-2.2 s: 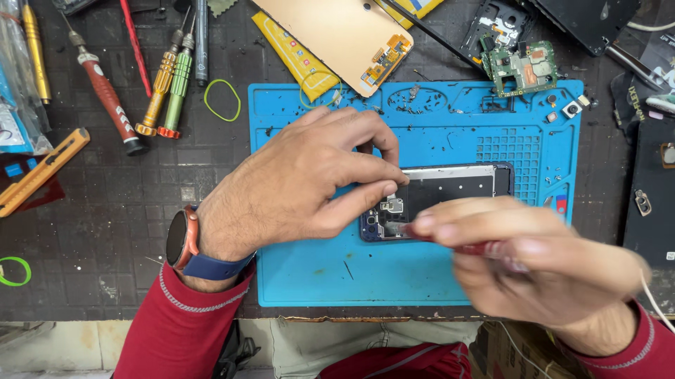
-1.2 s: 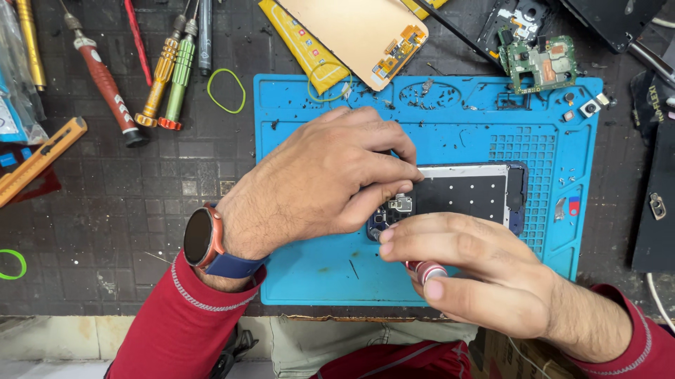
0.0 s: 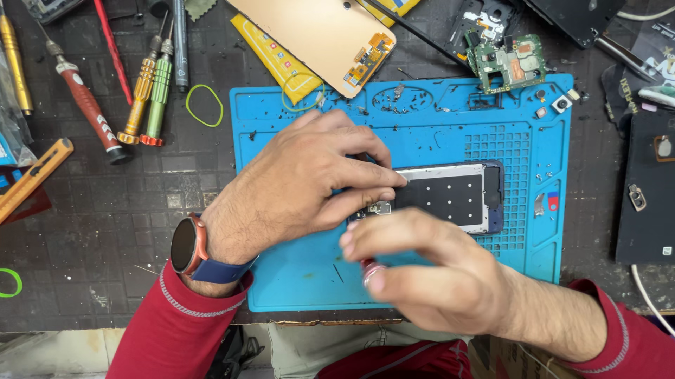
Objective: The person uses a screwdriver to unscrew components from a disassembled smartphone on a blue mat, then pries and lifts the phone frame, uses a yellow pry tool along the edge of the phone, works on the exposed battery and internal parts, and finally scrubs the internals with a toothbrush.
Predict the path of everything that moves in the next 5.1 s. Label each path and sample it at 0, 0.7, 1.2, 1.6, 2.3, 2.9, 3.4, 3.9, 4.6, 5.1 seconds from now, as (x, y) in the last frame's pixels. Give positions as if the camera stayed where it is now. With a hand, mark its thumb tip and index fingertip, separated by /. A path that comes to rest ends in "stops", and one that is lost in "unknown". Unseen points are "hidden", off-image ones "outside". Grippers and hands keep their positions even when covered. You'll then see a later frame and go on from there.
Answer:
blue smartphone: (427, 197) (438, 197) (419, 203) (408, 210) (413, 199) (404, 217) (413, 205) (413, 205) (413, 205) (474, 215)
pink metal screwdriver: (369, 267) (369, 272) (372, 275) (376, 269) (381, 253) (499, 207) (588, 175) hidden hidden outside
left hand: (380, 201)/(392, 186) (382, 197)/(393, 186) (372, 199)/(388, 187) (368, 202)/(385, 190) (371, 203)/(389, 188) (377, 207)/(397, 187) (389, 193)/(399, 181) (560, 190)/(551, 187) (493, 187)/(513, 156) (466, 248)/(472, 194)
right hand: (363, 281)/(370, 283) (370, 288)/(374, 289) (367, 277)/(378, 285) (370, 269)/(380, 278) (381, 250)/(391, 244) (494, 198)/(574, 181) (577, 199)/(599, 176) unknown

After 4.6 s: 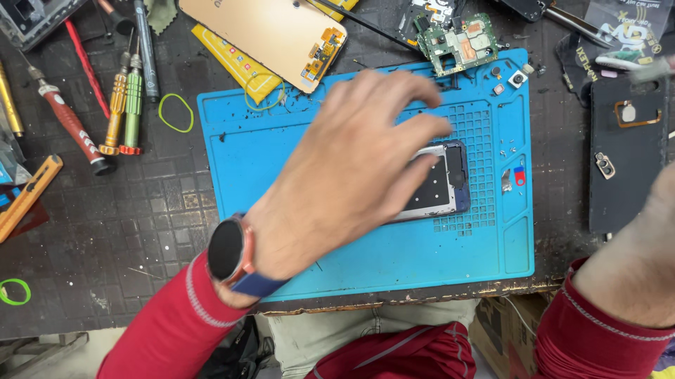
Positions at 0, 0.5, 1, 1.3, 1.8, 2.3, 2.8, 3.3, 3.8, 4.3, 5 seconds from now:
blue smartphone: (427, 195) (396, 189) (393, 188) (393, 187) (385, 180) (384, 184) (373, 185) (381, 192) (348, 156) (352, 165) (330, 138)
pink metal screwdriver: hidden (647, 92) (645, 84) (644, 79) (642, 71) (563, 122) (416, 216) (495, 244) (594, 48) (597, 58) (604, 81)
black phone back cover: (628, 153) (628, 153) (612, 178) (604, 178) (575, 177) stops
left hand: (429, 164)/(440, 132) (409, 224)/(407, 172) (407, 228)/(402, 179) (406, 232)/(401, 181) (375, 224)/(366, 150) (348, 235)/(353, 150) (348, 235)/(332, 151) (232, 206)/(343, 132) (330, 141)/(347, 129) (370, 180)/(339, 108) (349, 149)/(309, 104)
right hand: outside/(652, 75) (587, 108)/(603, 95) (615, 105)/(631, 91) (609, 83)/(617, 90) (595, 80)/(602, 89) (517, 138)/(523, 123) (417, 240)/(402, 190) (421, 206)/(450, 192) (633, 77)/(610, 77) (607, 72)/(600, 55) (410, 223)/(389, 194)

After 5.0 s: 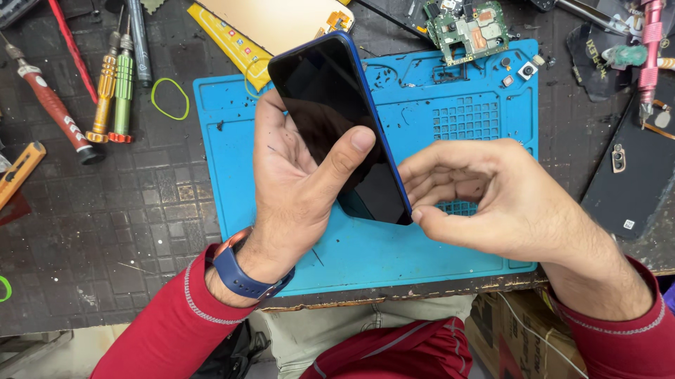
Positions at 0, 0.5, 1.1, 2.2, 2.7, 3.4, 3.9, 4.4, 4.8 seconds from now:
blue smartphone: (340, 126) (337, 128) (352, 135) (398, 160) (402, 164) (412, 173) (419, 191) (459, 155) (393, 161)
left hand: (362, 137)/(319, 89) (362, 144)/(315, 91) (407, 191)/(323, 97) (416, 231)/(345, 98) (415, 236)/(363, 99) (401, 242)/(385, 95) (380, 233)/(416, 110) (448, 202)/(318, 81) (384, 96)/(340, 42)
right hand: (421, 217)/(399, 186) (418, 218)/(407, 194) (420, 203)/(414, 183) (438, 191)/(444, 109) (462, 184)/(458, 118) (491, 179)/(480, 146) (478, 236)/(451, 179) (478, 218)/(513, 193) (396, 269)/(440, 215)

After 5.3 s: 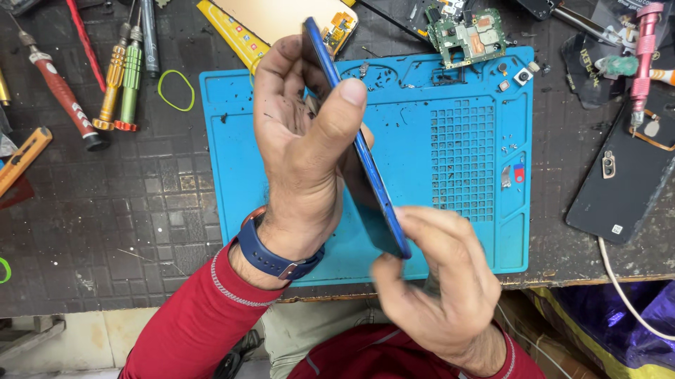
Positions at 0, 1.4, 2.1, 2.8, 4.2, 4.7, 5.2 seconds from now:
blue smartphone: (359, 147) (342, 136) (352, 140) (344, 134) (396, 117) (389, 143) (365, 146)
left hand: (351, 100)/(311, 46) (314, 72)/(296, 39) (343, 91)/(289, 53) (352, 99)/(284, 52) (399, 128)/(390, 58) (420, 158)/(375, 95) (392, 148)/(347, 99)
right hand: (386, 242)/(410, 209) (374, 228)/(397, 205) (394, 224)/(405, 198) (384, 221)/(419, 204) (628, 196)/(622, 184) outside outside

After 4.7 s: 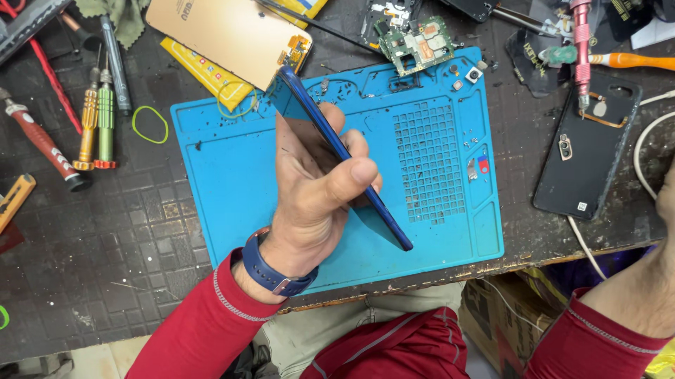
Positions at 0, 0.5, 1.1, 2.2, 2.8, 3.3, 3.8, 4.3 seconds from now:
blue smartphone: (343, 156) (319, 162) (316, 158) (312, 156) (315, 157) (310, 126) (333, 137) (331, 143)
yellow utility knife: hidden (632, 188) (505, 263) (492, 261) (491, 193) (517, 167) (395, 171) (410, 161)
left hand: (369, 167)/(327, 114) (340, 162)/(300, 121) (346, 159)/(299, 122) (351, 160)/(289, 113) (357, 164)/(304, 126) (367, 129)/(310, 87) (377, 138)/(310, 93) (374, 139)/(308, 98)
right hand: (664, 114)/(648, 122) (640, 217)/(630, 215) (456, 249)/(471, 231) (439, 240)/(461, 227) (448, 202)/(448, 209) (437, 179)/(434, 170) (395, 200)/(400, 198) (394, 200)/(390, 195)

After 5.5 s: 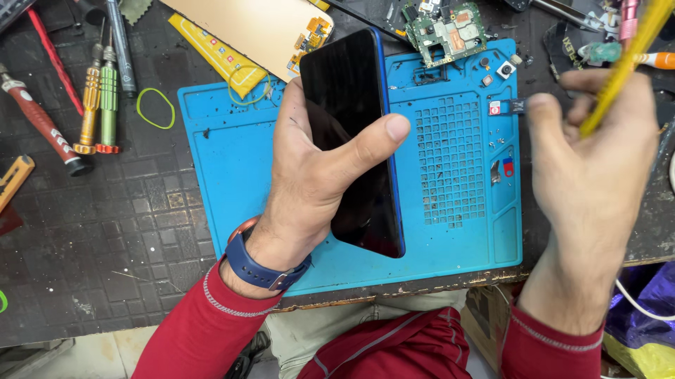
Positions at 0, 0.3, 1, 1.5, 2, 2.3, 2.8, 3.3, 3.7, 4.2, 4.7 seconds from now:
blue smartphone: (354, 137) (342, 131) (343, 135) (342, 135) (350, 140) (360, 140) (365, 141) (378, 147) (383, 130) (380, 137) (363, 141)
yellow utility knife: (622, 68) (476, 224) (446, 223) (476, 213) hidden hidden hidden hidden hidden hidden hidden
left hand: (395, 132)/(359, 59) (382, 120)/(348, 74) (386, 129)/(346, 81) (389, 132)/(346, 74) (394, 130)/(353, 72) (407, 131)/(361, 68) (412, 132)/(359, 74) (426, 151)/(369, 89) (418, 162)/(340, 73) (412, 179)/(333, 76) (358, 133)/(357, 90)
right hand: (538, 101)/(559, 88) (419, 255)/(422, 209) (410, 246)/(411, 217) (450, 241)/(447, 209) (623, 149)/(633, 124) (471, 214)/(476, 177) (417, 205)/(414, 173) (424, 203)/(419, 179) (416, 179)/(422, 158) (401, 190)/(412, 169) (386, 243)/(392, 179)

